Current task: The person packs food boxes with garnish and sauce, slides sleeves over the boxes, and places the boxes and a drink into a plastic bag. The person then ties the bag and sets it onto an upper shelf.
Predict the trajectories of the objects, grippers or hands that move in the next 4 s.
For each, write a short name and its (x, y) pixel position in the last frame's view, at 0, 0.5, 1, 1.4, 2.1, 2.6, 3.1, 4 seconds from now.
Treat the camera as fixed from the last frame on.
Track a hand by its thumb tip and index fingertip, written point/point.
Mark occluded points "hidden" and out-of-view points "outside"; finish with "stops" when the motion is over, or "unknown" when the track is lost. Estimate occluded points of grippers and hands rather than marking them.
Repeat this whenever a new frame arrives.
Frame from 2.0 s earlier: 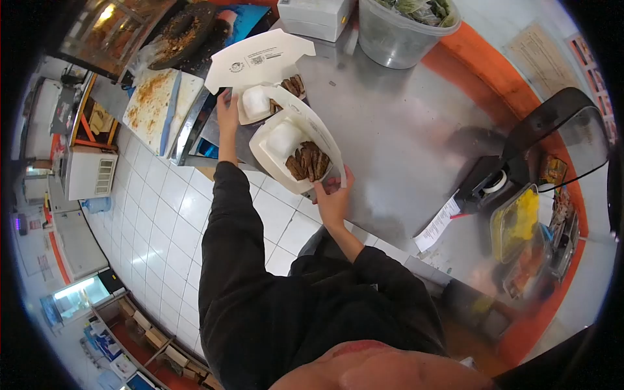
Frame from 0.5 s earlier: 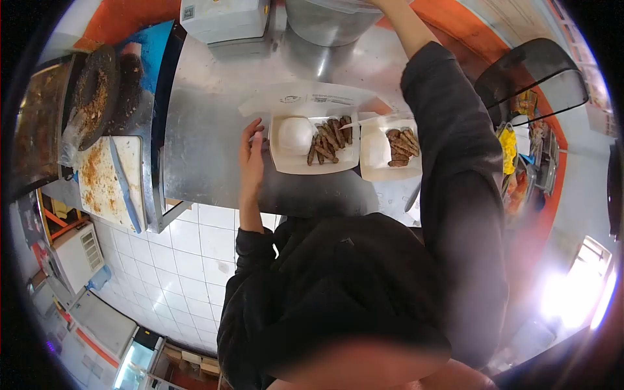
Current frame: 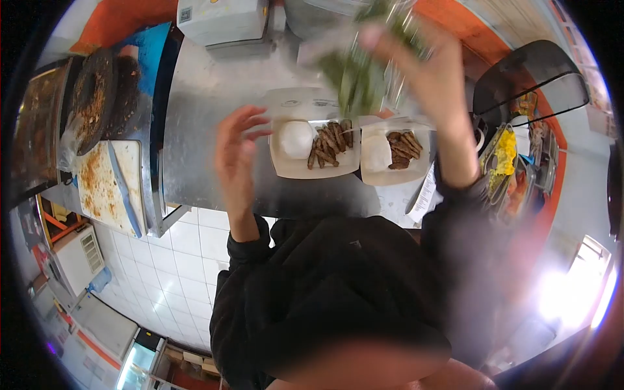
clear packet of green garnish: (349, 76) (309, 155) (295, 160) stops
clear packet of green garnish: (390, 49) (414, 160) (391, 182) (390, 182) hidden hidden hidden hidden
black mesh food cover: (531, 83) (531, 83) (531, 83) (531, 83) (531, 83) (531, 89) (542, 101) (478, 148)
clear container of yellow food: (501, 161) (501, 161) (501, 161) (501, 161) (501, 161) (498, 167) (502, 162) (498, 145)
left hand: (249, 129)/(251, 106) (304, 163)/(298, 151) (362, 205)/(380, 193) (376, 183)/(391, 176) (482, 220)/(495, 210) (585, 128)/(602, 129) (593, 144)/(598, 145) (469, 212)/(485, 212)
right hand: (368, 38)/(369, 28) (409, 167)/(409, 154) (390, 193)/(400, 170) (429, 216)/(430, 203) (477, 251)/(476, 244) (485, 201)/(480, 197) (499, 198)/(496, 192) (516, 188)/(517, 185)

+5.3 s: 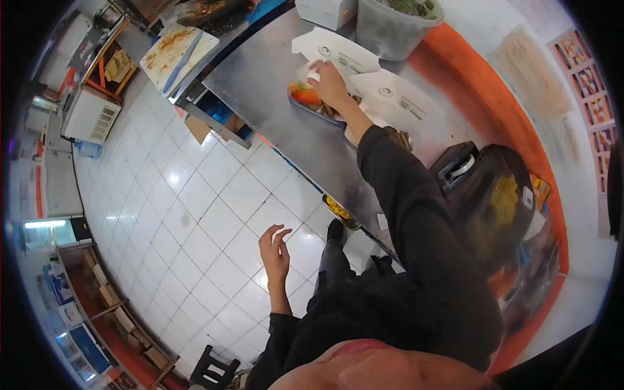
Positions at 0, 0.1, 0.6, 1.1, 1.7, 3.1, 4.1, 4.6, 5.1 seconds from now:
small clear zip bag for brown sauce: hidden hidden hidden hidden (514, 313) (527, 317) (540, 314) (552, 309) (547, 309)
metal sauce ladle: hidden hidden hidden hidden hidden (538, 324) (541, 310) (540, 310) (542, 321)
left hand: (281, 240)/(289, 231) (291, 235)/(298, 228) (449, 217)/(452, 209) (510, 309)/(512, 308) (519, 310)/(519, 307) (526, 319)/(523, 319) (536, 319)/(544, 310) (548, 315)/(555, 307) (544, 315)/(550, 306)
right hand: (310, 81)/(312, 72) (323, 89)/(327, 76) (517, 305)/(512, 307) (476, 337)/(470, 341) (513, 314)/(513, 312) (528, 322)/(530, 320) (535, 318)/(537, 317) (534, 319)/(534, 316) (536, 329)/(535, 326)

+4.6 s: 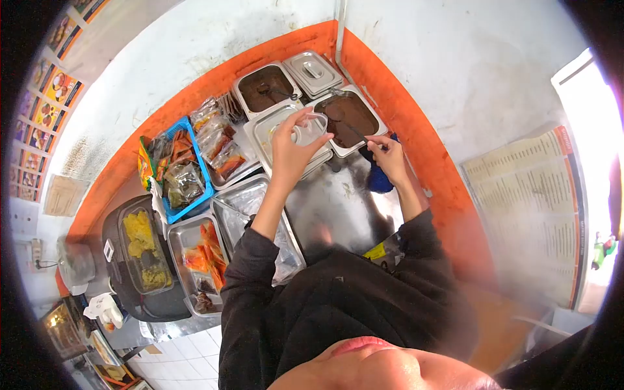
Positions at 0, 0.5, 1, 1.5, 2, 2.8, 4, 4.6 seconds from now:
small clear zip bag for brown sauce: (310, 128) (337, 119) (342, 117) (341, 117) (335, 120) (335, 120) (330, 152) (194, 345)
metal sauce ladle: (351, 128) (374, 130) (370, 121) (365, 122) (361, 123) (361, 120) (333, 120) hidden
left hand: (328, 137)/(312, 113) (353, 127)/(336, 108) (356, 126)/(340, 108) (353, 124)/(338, 108) (349, 126)/(334, 111) (349, 125)/(334, 112) (337, 163)/(317, 144) (182, 367)/(182, 364)
right hand: (369, 144)/(366, 140) (390, 149)/(386, 146) (390, 149)/(388, 142) (388, 151)/(385, 139) (379, 136)/(378, 130) (383, 147)/(382, 140) (336, 165)/(338, 153) (183, 357)/(181, 354)

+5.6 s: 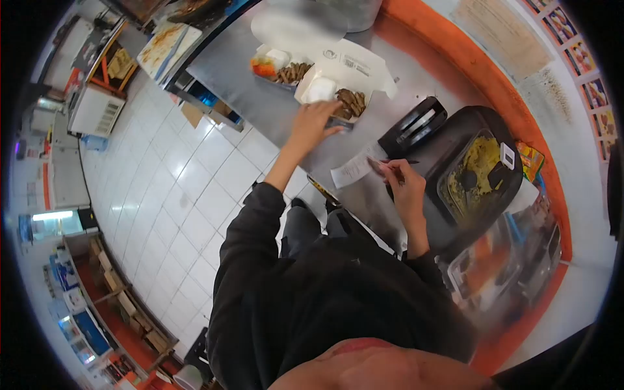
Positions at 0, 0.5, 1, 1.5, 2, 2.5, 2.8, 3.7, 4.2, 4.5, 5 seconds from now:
small clear zip bag for brown sauce: (377, 168) (330, 99) (319, 101) stops
red pen: (390, 161) (390, 161) (390, 161) (397, 160) (373, 185) (351, 182) (354, 182) (354, 188) (349, 187) stops
left hand: (339, 120)/(333, 113) (310, 80)/(311, 75) (332, 134)/(339, 128) (342, 168)/(354, 154) (347, 165)/(361, 150) (342, 169)/(362, 151) stops
right hand: (384, 169)/(389, 168) (334, 91)/(340, 90) (382, 161)/(385, 156) (385, 170)/(387, 161) (367, 181)/(372, 180) (356, 167)/(357, 173) (356, 167)/(358, 173) (354, 170)/(356, 178) (353, 172)/(353, 178) (352, 173)/(353, 180) (349, 175)/(351, 180)

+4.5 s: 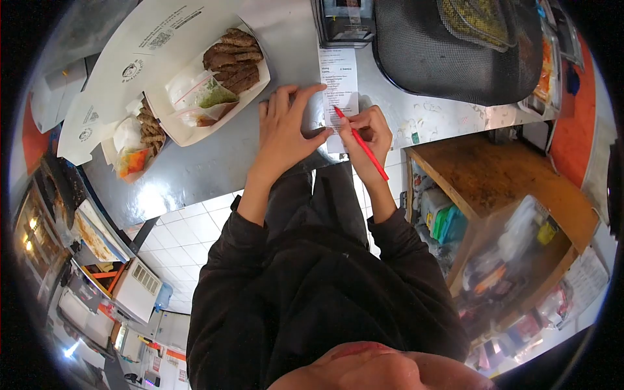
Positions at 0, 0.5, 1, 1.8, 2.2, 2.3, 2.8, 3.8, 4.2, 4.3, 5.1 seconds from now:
orange-lidded takeaway food box: (135, 139) (135, 139) (135, 139) (135, 139) (135, 139) (133, 138) (117, 142) stops
orange-lidded takeaway food box: (209, 86) (209, 86) (209, 86) (209, 86) (209, 86) (209, 86) (209, 86) (243, 133) (238, 131) (237, 133) (241, 118)
red pen: (361, 142) (363, 147) (368, 147) (377, 149) outside outside outside stops
left hand: (326, 133)/(322, 89) (327, 136)/(322, 89) (328, 136)/(322, 89) (328, 136)/(323, 90) (164, 167)/(147, 167) (126, 173)/(115, 176) (95, 183)/(84, 177) (202, 163)/(189, 140) (160, 157)/(185, 142) (157, 161)/(186, 144) (229, 171)/(216, 121)
right hand: (342, 122)/(354, 129) (342, 128)/(351, 132) (347, 129)/(358, 135) (356, 129)/(367, 135) outside outside (230, 106)/(235, 104) (264, 113)/(288, 81) (258, 96)/(288, 100) (263, 90)/(286, 98) (283, 132)/(244, 108)

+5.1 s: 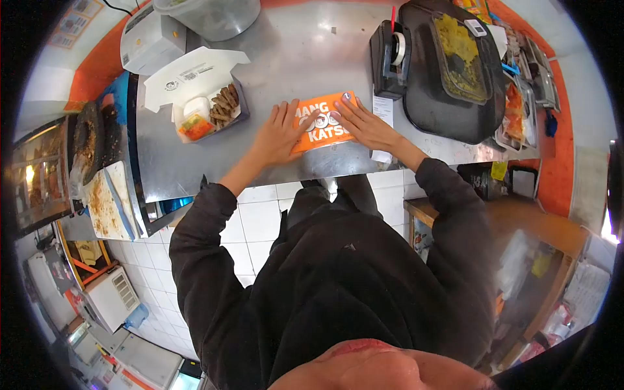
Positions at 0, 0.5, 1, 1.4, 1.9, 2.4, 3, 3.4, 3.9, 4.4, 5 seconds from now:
orange-lidded takeaway food box: (209, 107) (209, 107) (209, 107) (209, 107) (209, 107) (208, 109) (216, 125) (214, 126) (217, 125) (225, 123) (339, 120)
left hand: (307, 154)/(317, 113) (323, 154)/(333, 121) (323, 153)/(334, 123) (324, 150)/(333, 122) (300, 139)/(297, 101) (191, 115)/(184, 96) (158, 126)/(176, 127) (188, 144)/(180, 115) (194, 154)/(196, 122) (220, 151)/(211, 106) (331, 147)/(348, 103)
right hand: (347, 138)/(333, 113) (398, 76)/(399, 76) (397, 94)/(394, 100) (334, 145)/(331, 136) (332, 161)/(327, 136) (214, 108)/(210, 98) (218, 95)/(232, 102) (217, 124)/(214, 98) (228, 138)/(205, 128) (394, 73)/(394, 69) (402, 103)/(401, 110)

